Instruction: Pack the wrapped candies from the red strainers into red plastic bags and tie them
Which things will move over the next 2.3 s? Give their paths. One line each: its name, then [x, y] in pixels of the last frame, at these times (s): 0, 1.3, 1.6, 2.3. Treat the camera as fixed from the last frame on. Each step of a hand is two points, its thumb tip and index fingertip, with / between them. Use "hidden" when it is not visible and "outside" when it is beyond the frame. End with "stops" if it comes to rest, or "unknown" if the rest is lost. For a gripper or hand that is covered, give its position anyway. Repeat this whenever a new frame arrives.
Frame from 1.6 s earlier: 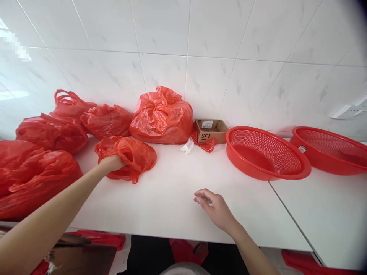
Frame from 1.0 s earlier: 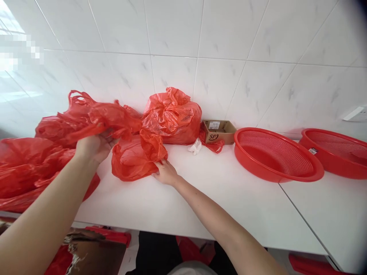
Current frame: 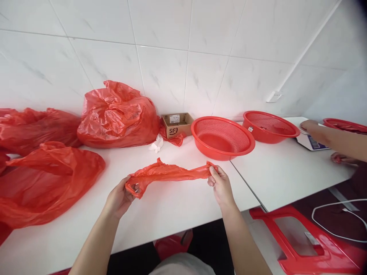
small red plastic bag: [169, 173] [178, 189] [165, 187] [168, 182]
left hand: [133, 177]/[137, 177] [148, 202]/[161, 187] [114, 196]/[125, 181] [167, 202]/[169, 194]
right hand: [211, 167]/[209, 170] [166, 197]/[160, 198] [181, 193]/[184, 186] [181, 178]/[171, 173]

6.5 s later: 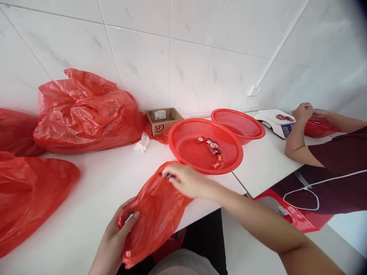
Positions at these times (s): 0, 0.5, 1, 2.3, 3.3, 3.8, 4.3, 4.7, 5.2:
small red plastic bag: [156, 212] [150, 214] [156, 212] [160, 213] [160, 212] [161, 213] [161, 214] [163, 212] [160, 214]
dark red square wrapped candy: [170, 176] [167, 203] stops
red and gold wrapped candy: [216, 165] [216, 165] [211, 163] [167, 186] stops
red and gold wrapped candy: [220, 157] [220, 157] hidden [204, 157] [152, 206] stops
dark red square wrapped candy: [214, 152] [214, 152] hidden hidden [201, 153] [156, 194] stops
red candy with white heart label: [214, 145] [214, 145] [214, 145] hidden hidden hidden [211, 152] [180, 183] [162, 210]
left hand: [139, 209]/[138, 198] [111, 208]/[105, 208] [123, 212]/[117, 199] [128, 208]/[124, 196] [130, 205]/[126, 194] [129, 204]/[126, 195] [128, 207]/[124, 196] [132, 202]/[128, 193] [126, 208]/[122, 197]
right hand: [176, 176]/[166, 173] [185, 203]/[167, 185] [212, 168]/[211, 165] [204, 157]/[203, 158] [204, 155]/[200, 152] [194, 154]/[188, 140] [207, 154]/[207, 152] [180, 164]/[181, 161] [212, 154]/[207, 147]

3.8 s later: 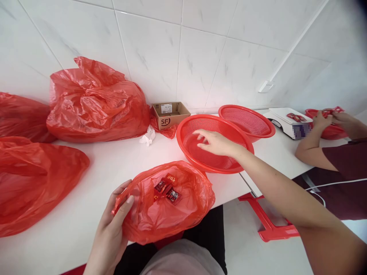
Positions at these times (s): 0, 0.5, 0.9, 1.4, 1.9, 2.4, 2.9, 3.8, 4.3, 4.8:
small red plastic bag: [166, 203] [166, 204] [168, 202] [165, 204] [166, 202] [165, 202] [164, 203] [160, 208] [137, 214] [147, 200]
red candy with white heart label: hidden [216, 147] [185, 176] [167, 200] [167, 200] [167, 200] [167, 200] [167, 200] hidden hidden
red candy with white rectangular label: [218, 137] [218, 137] [218, 137] [217, 143] [197, 152] [159, 185] [159, 185] [159, 185] hidden hidden
red candy with round white label: [208, 135] [208, 135] [208, 135] [208, 135] [208, 137] [207, 138] [192, 140] [158, 209] hidden hidden
left hand: [136, 193]/[132, 184] [135, 195]/[130, 185] [139, 191]/[135, 182] [133, 196]/[129, 186] [135, 191]/[131, 182] [132, 195]/[129, 185] [129, 193]/[125, 184] [114, 217]/[113, 216] [54, 137]/[61, 131] [161, 151]/[150, 154]
right hand: [199, 148]/[194, 135] [212, 150]/[212, 148] [186, 158]/[187, 154] [217, 150]/[213, 143] [198, 157]/[187, 151] [205, 142]/[202, 133] [192, 142]/[189, 140] [207, 199]/[207, 197] [196, 115]/[206, 118] [104, 150]/[119, 149]

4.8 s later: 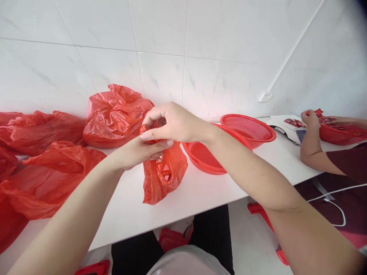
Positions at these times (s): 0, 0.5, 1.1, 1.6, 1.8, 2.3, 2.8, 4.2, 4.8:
small red plastic bag: [164, 172] [159, 173] [161, 182] [165, 170] [163, 189] [166, 185] [160, 178] [165, 184] [161, 194]
left hand: [173, 142]/[165, 145] [162, 149]/[163, 155] [153, 154]/[161, 144] [141, 162]/[156, 166] [164, 160]/[166, 165] [165, 159]/[162, 171] [163, 167]/[163, 166] [162, 170]/[158, 167] [156, 167]/[159, 166]
right hand: [143, 136]/[150, 138] [159, 153]/[157, 144] [165, 145]/[164, 152] [170, 133]/[173, 141] [150, 144]/[156, 151] [154, 148]/[151, 143] [168, 166]/[167, 159] [165, 171]/[165, 171] [168, 173]/[167, 178]

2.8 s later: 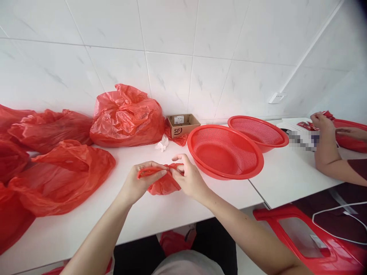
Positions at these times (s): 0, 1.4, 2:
small red plastic bag: [164, 182] [169, 189] [164, 199]
left hand: [167, 171]/[167, 170] [165, 173]/[162, 170] [159, 170]/[163, 169]
right hand: [172, 170]/[171, 162] [169, 174]/[168, 174] [172, 177]/[171, 182]

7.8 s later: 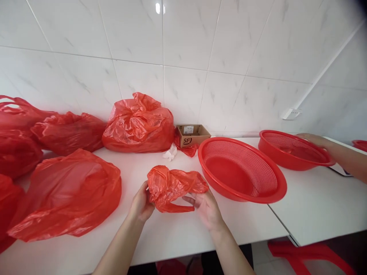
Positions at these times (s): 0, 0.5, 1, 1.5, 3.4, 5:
small red plastic bag: [174, 186] [185, 201] [193, 205] [169, 234] [166, 201] [177, 219]
left hand: [155, 180]/[153, 186] [159, 191]/[153, 197] [174, 213]/[172, 198] [139, 209]/[149, 198] unknown
right hand: [197, 188]/[193, 173] [209, 195]/[207, 190] [212, 203]/[211, 199] [230, 262]/[215, 255] [183, 215]/[176, 215] [210, 243]/[187, 214]

